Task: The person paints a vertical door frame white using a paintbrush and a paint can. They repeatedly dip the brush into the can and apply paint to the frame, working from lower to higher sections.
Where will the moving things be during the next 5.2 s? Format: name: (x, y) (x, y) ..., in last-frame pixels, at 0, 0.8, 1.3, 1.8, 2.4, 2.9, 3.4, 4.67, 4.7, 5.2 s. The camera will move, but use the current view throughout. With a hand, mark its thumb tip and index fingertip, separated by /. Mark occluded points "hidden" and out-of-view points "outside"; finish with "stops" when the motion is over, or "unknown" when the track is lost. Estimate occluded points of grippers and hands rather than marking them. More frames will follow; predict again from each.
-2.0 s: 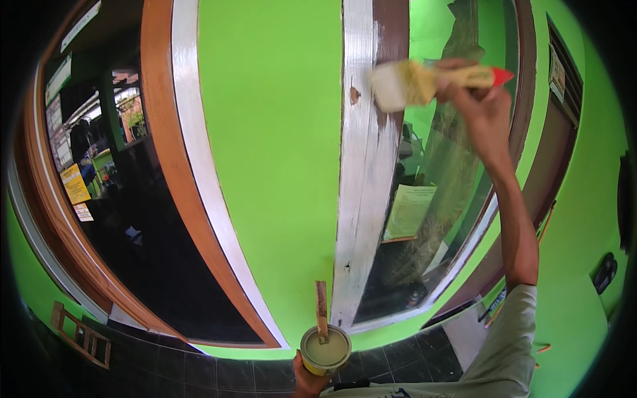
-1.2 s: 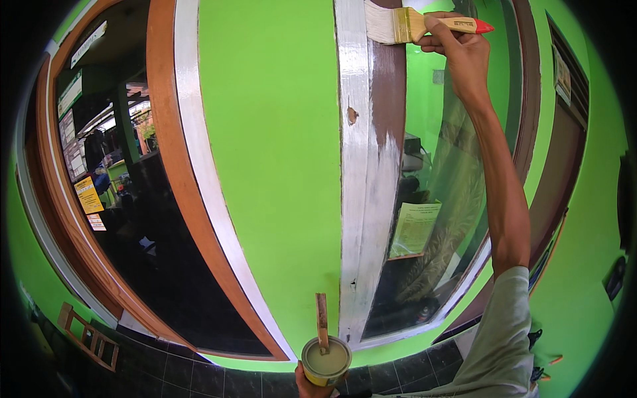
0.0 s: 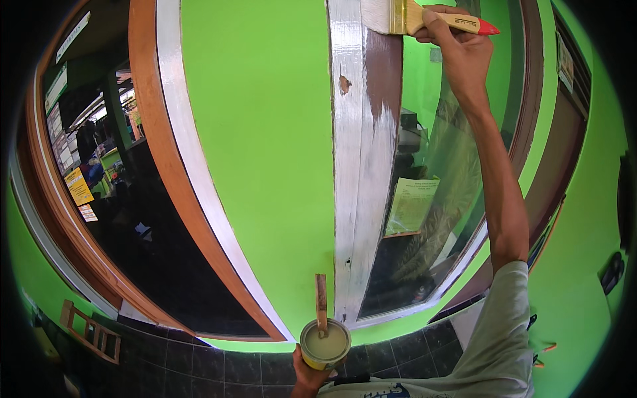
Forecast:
wooden paintbrush with red tip: (424, 18) (423, 65) (422, 94) (428, 109) (422, 134) (421, 140) hidden outside outside (424, 29)
right hand: (430, 11)/(428, 12) (426, 60)/(425, 52) (425, 90)/(427, 83) (427, 115)/(429, 105) (421, 141)/(423, 131) (421, 135)/(421, 125) outside outside outside (413, 26)/(415, 21)

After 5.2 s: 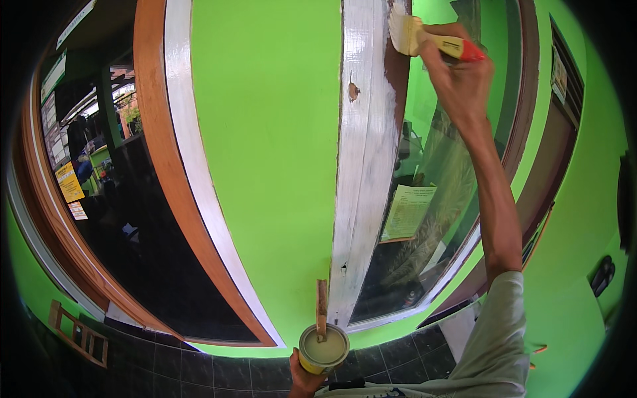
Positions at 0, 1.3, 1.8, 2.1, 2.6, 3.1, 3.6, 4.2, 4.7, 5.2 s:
wooden paintbrush with red tip: (433, 42) (410, 42) (409, 65) (453, 52) (417, 47) (418, 45) (418, 40) (404, 26) (417, 14) (415, 57)
right hand: (423, 38)/(424, 33) (418, 48)/(398, 25) (418, 80)/(405, 56) (445, 73)/(443, 44) (419, 36)/(420, 26) (423, 31)/(427, 23) (417, 23)/(421, 20) (414, 36)/(400, 22) (422, 6)/(427, 6) (409, 55)/(412, 42)

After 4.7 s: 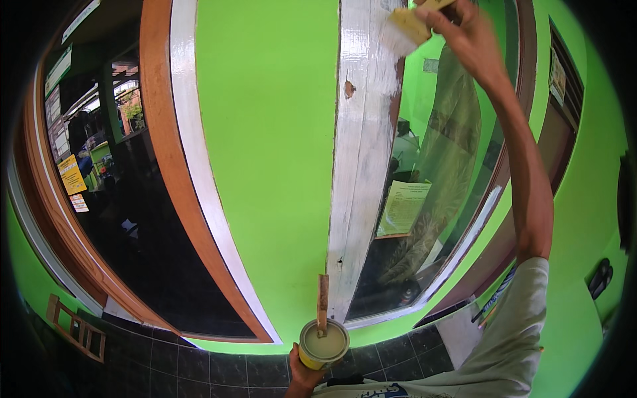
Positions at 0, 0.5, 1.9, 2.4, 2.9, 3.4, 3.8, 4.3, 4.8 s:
wooden paintbrush with red tip: (418, 20) (415, 61) (434, 5) (393, 172) (393, 160) (392, 148) (376, 233) (390, 156) (385, 176)
right hand: (423, 12)/(428, 12) (409, 59)/(412, 47) (410, 4)/outside (402, 174)/(385, 161) outside (397, 158)/(387, 139) (383, 232)/(376, 219) (396, 165)/(389, 148) (381, 183)/(382, 172)

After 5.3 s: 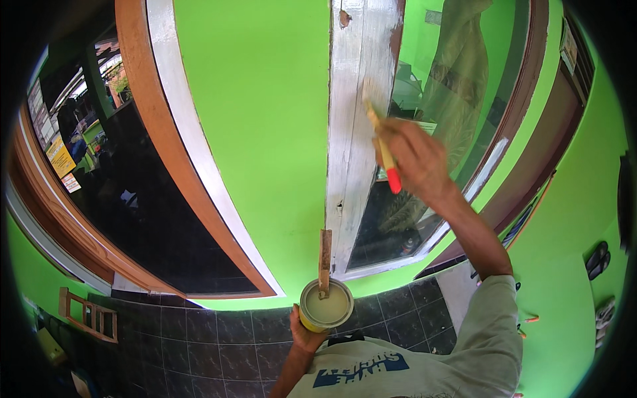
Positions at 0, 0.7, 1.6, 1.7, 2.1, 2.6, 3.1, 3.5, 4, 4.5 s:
wooden paintbrush with red tip: (380, 135) (411, 62) (377, 179) (372, 220) (417, 246) (384, 286) (400, 284) (403, 284) (384, 277) (431, 185)
yellow paint can with stir stick: (325, 305) (327, 305) (329, 311) (330, 310) (336, 306) (365, 303) (366, 302) (359, 303) (334, 305) (314, 306)
right hand: (384, 145)/(382, 133) (402, 70)/(403, 48) (387, 187)/(372, 172) (380, 228)/(367, 214) (422, 246)/(423, 236) (380, 296)/(380, 284) (402, 285)/(399, 276) (420, 266)/(409, 268) (413, 269)/(399, 270) (454, 183)/(441, 175)

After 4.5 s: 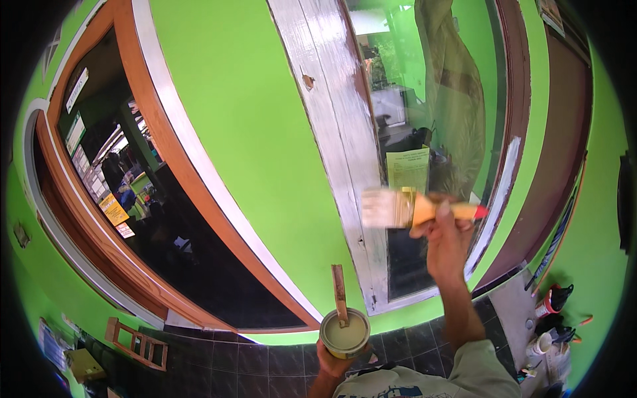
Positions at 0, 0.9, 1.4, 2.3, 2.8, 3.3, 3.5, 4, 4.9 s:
wooden paintbrush with red tip: (422, 210) (404, 65) outside outside outside (390, 17) (393, 42) (397, 35) (333, 40)
right hand: (443, 203)/(431, 198) outside outside outside outside (391, 16)/(388, 13) (395, 45)/(389, 35) (397, 34)/(394, 30) (345, 56)/(324, 31)

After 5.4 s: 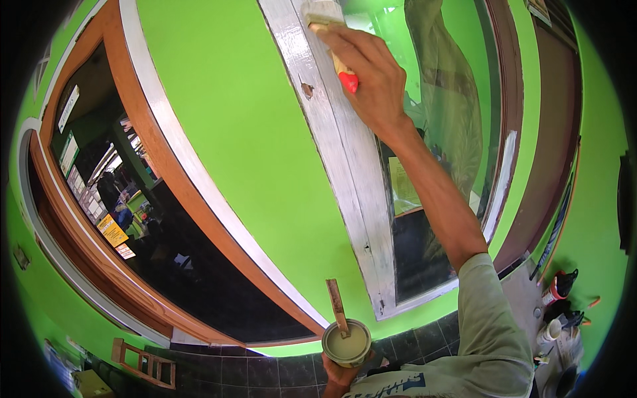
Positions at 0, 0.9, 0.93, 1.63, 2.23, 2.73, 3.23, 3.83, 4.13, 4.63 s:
wooden paintbrush with red tip: (332, 48) (338, 75) (339, 75) (343, 85) (351, 99) (351, 96) (357, 120) (361, 143) (364, 154) (369, 158)
right hand: (342, 63)/(322, 35) (346, 86)/(330, 64) (346, 86)/(330, 64) (352, 97)/(337, 73) (359, 112)/(347, 87) (355, 111)/(344, 88) (362, 134)/(352, 110) (363, 157)/(358, 135) (366, 162)/(362, 142) (369, 168)/(366, 148)

